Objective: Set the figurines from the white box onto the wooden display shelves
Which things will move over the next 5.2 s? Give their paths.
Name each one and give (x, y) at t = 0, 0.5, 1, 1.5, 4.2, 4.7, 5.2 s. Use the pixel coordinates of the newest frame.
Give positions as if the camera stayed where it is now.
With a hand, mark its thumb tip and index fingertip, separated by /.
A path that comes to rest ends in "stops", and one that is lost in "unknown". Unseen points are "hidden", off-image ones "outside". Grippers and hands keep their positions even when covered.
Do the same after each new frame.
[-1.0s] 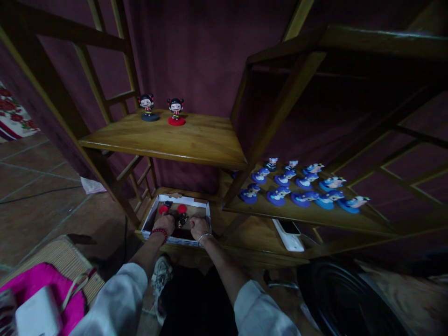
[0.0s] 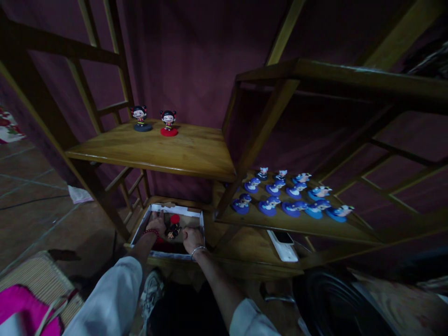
right hand: (186, 235)/(182, 236) (186, 233)/(181, 235) (185, 233)/(182, 235) (184, 229)/(183, 226) (188, 232)/(186, 221) stops

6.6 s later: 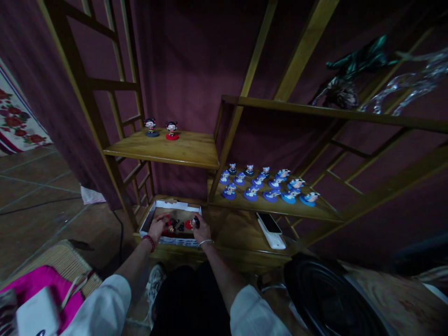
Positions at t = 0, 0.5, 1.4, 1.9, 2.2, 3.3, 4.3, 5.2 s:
black-haired doll figurine in red outfit: (195, 222) (195, 224) (193, 228) (193, 225) (198, 224) (206, 232) (199, 239) (198, 246)
round red figurine base: (169, 222) (175, 227) (181, 233) (183, 229) (189, 231) (193, 244) (187, 250) (190, 256)
left hand: (169, 219)/(170, 214) (173, 223)/(173, 222) (178, 231)/(181, 229) (180, 230)/(182, 227) (183, 231)/(186, 226) (187, 245)/(189, 236) (183, 251)/(184, 247) (184, 257)/(187, 248)
right hand: (195, 224)/(193, 215) (195, 225)/(193, 216) (190, 230)/(189, 219) (192, 227)/(190, 215) (197, 227)/(194, 213) (203, 242)/(197, 222) (196, 250)/(188, 231) (196, 258)/(187, 243)

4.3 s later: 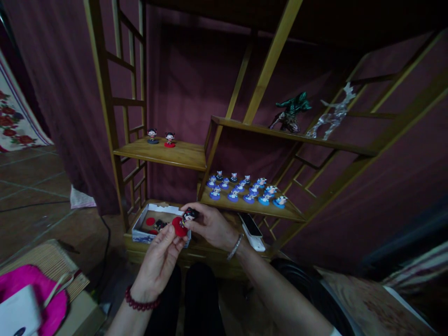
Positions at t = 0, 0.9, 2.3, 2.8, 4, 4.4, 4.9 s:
black-haired doll figurine in red outfit: (188, 217) (188, 219) (187, 219) (186, 219) (175, 209) (172, 208) (168, 207)
round red figurine base: (179, 227) (181, 230) (179, 231) (178, 232) (173, 222) (170, 221) (166, 219)
left hand: (176, 227)/(176, 225) (177, 230)/(179, 225) (180, 235)/(178, 224) (176, 234)/(178, 226) (170, 225)/(170, 214) (166, 223)/(164, 214) (163, 222)/(160, 213)
right hand: (186, 223)/(181, 211) (186, 227)/(180, 217) (185, 228)/(181, 221) (182, 228)/(179, 222) (174, 218)/(173, 205) (168, 218)/(169, 211) (164, 214)/(164, 210)

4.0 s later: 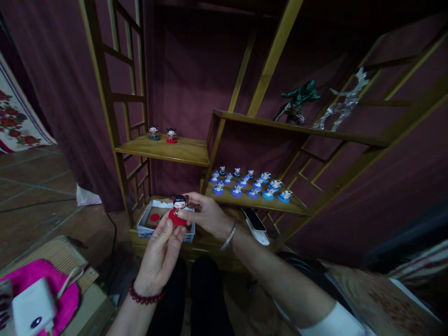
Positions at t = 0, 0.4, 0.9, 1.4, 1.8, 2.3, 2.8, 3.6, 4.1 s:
black-haired doll figurine in red outfit: (178, 205) (176, 204) (172, 203) (162, 191) (157, 182) (153, 176) (147, 160) (146, 131) (146, 133)
round red figurine base: (177, 218) (174, 217) (170, 216) (161, 202) (156, 193) (152, 186) (146, 169) (146, 142) (146, 141)
left hand: (174, 221)/(174, 211) (170, 220)/(168, 211) (167, 218)/(164, 210) (158, 205)/(157, 196) (152, 197)/(152, 188) (147, 188)/(147, 181) (142, 170)/(142, 164) (142, 146)/(142, 141) (135, 143)/(143, 137)
right hand: (178, 214)/(176, 201) (172, 214)/(173, 207) (167, 211)/(167, 206) (162, 206)/(162, 192) (155, 203)/(158, 187) (149, 192)/(151, 182) (144, 176)/(147, 164) (143, 148)/(150, 139) (144, 146)/(151, 137)

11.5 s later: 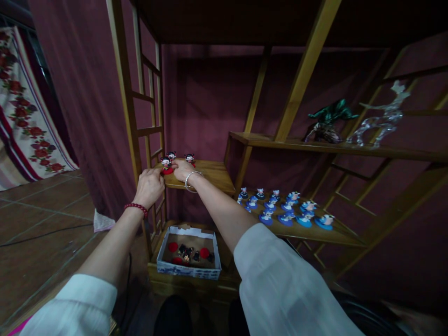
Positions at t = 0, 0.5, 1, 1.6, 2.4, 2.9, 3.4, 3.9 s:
black-haired doll figurine in red outfit: (166, 163) (166, 164) (165, 164) (169, 164) (201, 161) (209, 163) stops
round red figurine base: (167, 172) (167, 171) (166, 171) (169, 170) (200, 170) (204, 170) (207, 169) (208, 168)
left hand: (161, 175)/(164, 171) (161, 176)/(163, 172) (161, 175)/(161, 166) (163, 175)/(164, 167) (197, 175)/(199, 170) (208, 176)/(207, 175) (200, 174)/(202, 174) (184, 172)/(183, 173)

